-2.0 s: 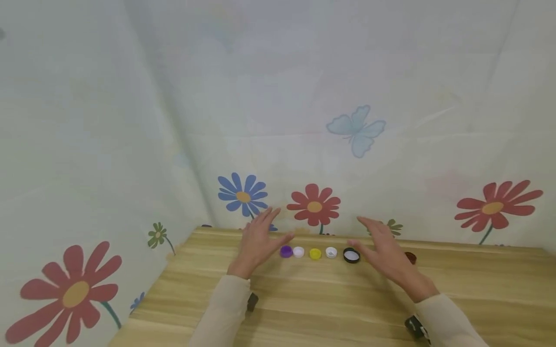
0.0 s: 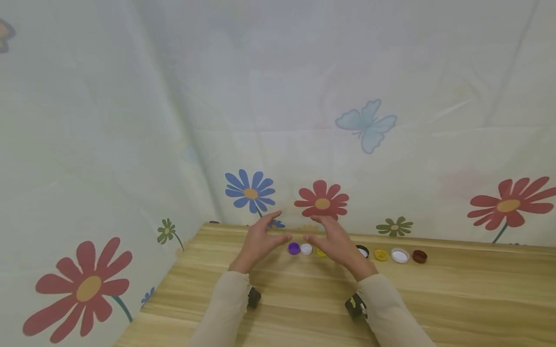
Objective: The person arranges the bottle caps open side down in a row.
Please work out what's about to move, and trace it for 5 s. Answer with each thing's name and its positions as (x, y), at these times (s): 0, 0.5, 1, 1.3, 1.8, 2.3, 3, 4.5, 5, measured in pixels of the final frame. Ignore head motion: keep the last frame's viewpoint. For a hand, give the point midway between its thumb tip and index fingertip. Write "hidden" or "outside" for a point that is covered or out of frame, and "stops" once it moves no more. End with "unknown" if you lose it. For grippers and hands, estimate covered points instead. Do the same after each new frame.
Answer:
left hand: (281, 223) (280, 224) (281, 226) (281, 226) (281, 234) (284, 240) (285, 244) (284, 237) (283, 237)
right hand: (302, 225) (300, 228) (300, 231) (299, 231) (293, 235) (292, 240) (292, 244) (286, 237) (287, 236)

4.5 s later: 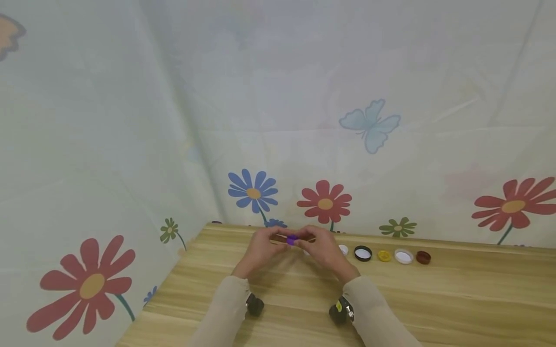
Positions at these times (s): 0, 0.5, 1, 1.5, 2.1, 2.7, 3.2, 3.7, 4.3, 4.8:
left hand: (286, 237) (286, 237) (286, 237) (286, 234) (287, 235) (287, 237) (287, 240) (285, 242) (283, 246) (283, 249)
right hand: (289, 237) (289, 236) (289, 236) (290, 235) (290, 234) (289, 236) (289, 239) (288, 242) (286, 246) (285, 249)

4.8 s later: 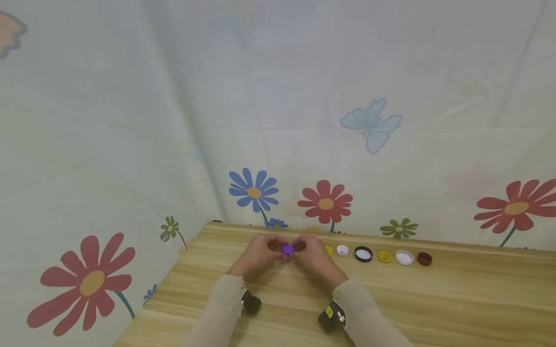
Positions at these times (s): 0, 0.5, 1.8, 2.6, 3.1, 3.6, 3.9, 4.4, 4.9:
left hand: (283, 249) (282, 254) (282, 255) (284, 239) (287, 237) (294, 236) (296, 236) (298, 240) (299, 245)
right hand: (285, 249) (284, 254) (284, 257) (292, 241) (298, 237) (302, 236) (304, 238) (306, 240) (304, 244)

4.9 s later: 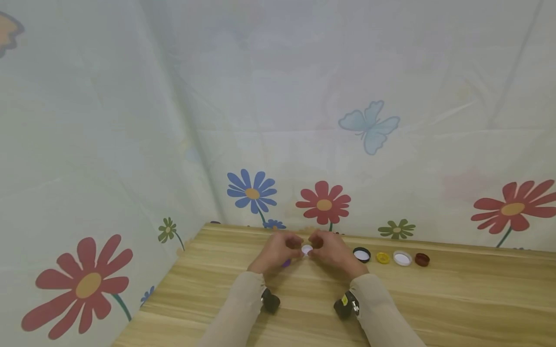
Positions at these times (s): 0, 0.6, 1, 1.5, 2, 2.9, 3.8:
pinkish-white bottle cap: (307, 250) (307, 248) (306, 244) (305, 239) stops
left hand: (298, 246) (298, 247) (298, 243) (297, 238) (298, 234) stops
right hand: (303, 245) (302, 247) (301, 242) (302, 237) stops

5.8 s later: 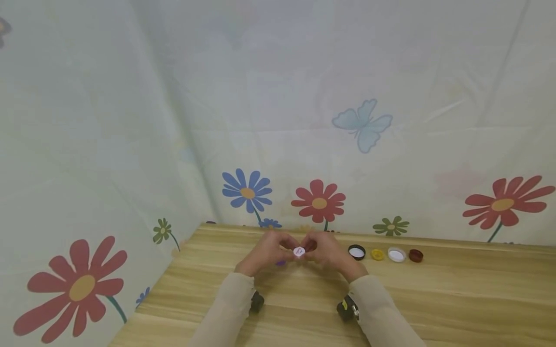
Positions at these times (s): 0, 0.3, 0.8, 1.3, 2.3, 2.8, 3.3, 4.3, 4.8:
pinkish-white bottle cap: (299, 252) (299, 254) (297, 256) (297, 259) (297, 258) (299, 263) stops
left hand: (293, 250) (293, 253) (292, 256) (291, 258) (292, 259) (297, 246) (302, 242) (313, 244) (311, 247)
right hand: (296, 252) (295, 254) (294, 257) (294, 258) (295, 258) (302, 246) (310, 244) (320, 241) (319, 244)

